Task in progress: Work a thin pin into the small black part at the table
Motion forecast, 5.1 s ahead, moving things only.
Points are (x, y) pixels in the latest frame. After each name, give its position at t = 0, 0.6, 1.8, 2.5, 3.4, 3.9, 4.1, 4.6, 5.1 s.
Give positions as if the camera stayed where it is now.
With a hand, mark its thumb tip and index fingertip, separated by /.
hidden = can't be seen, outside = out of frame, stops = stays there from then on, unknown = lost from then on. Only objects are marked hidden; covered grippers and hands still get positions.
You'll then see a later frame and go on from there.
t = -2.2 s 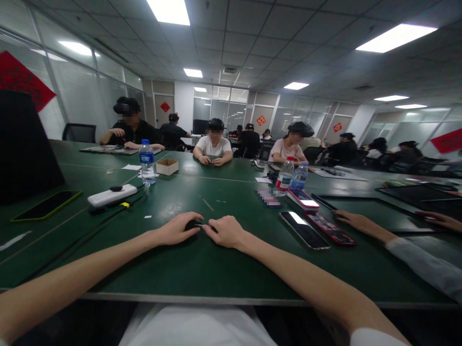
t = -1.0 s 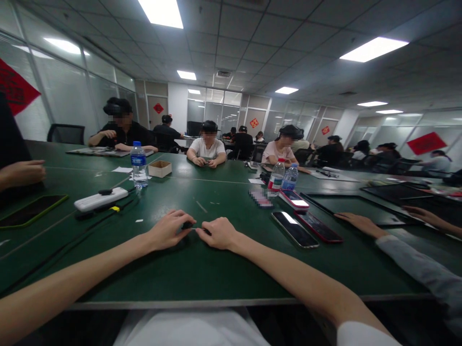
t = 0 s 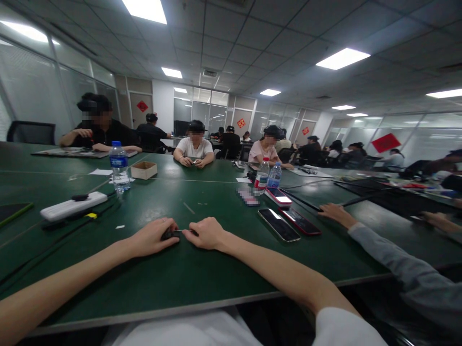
left hand: (178, 240)/(175, 233) (177, 234)/(177, 225) (177, 234)/(180, 226) (177, 232)/(181, 222) (177, 233)/(181, 225) (178, 234)/(171, 232) (177, 234)/(171, 232) (176, 233)/(171, 232) (176, 235)/(171, 236)

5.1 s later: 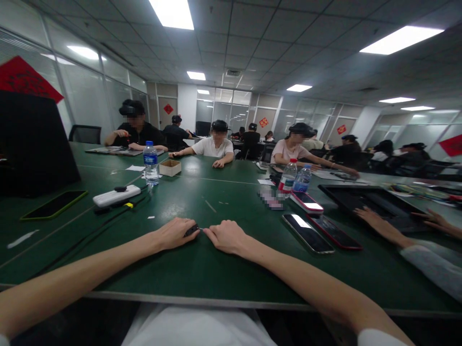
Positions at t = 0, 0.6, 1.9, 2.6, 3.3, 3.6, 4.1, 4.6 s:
left hand: (199, 232)/(194, 232) (201, 231)/(196, 231) (201, 235)/(205, 227) (201, 236)/(204, 230) stops
right hand: (204, 230)/(214, 234) (205, 230)/(212, 232) (209, 235)/(208, 228) (207, 235)/(207, 231) (208, 234)/(203, 227) stops

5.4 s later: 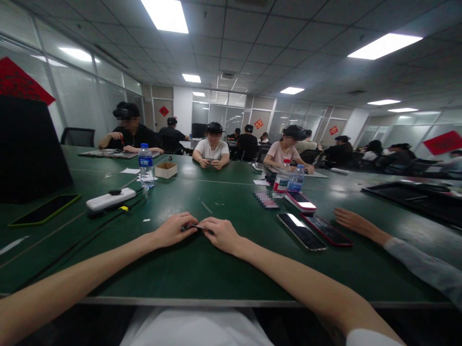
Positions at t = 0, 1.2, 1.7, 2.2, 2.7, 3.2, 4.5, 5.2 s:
small black plastic part: (193, 227) (200, 228) stops

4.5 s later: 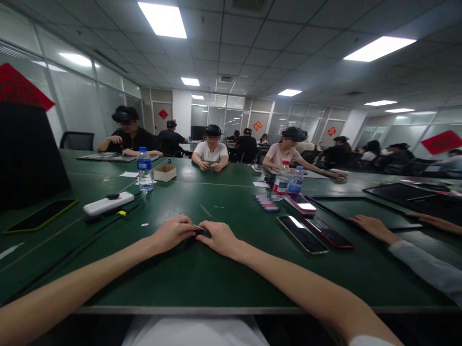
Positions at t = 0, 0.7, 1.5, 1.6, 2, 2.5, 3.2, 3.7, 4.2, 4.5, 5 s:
left hand: (193, 233)/(201, 228) (194, 233)/(200, 229) (195, 238)/(200, 227) (196, 241)/(200, 227) (194, 240)/(198, 230) (176, 213)/(171, 215) (120, 184)/(110, 198) (114, 183)/(107, 195) (107, 196)/(102, 194) (108, 198)/(103, 196) (107, 196)/(102, 190)

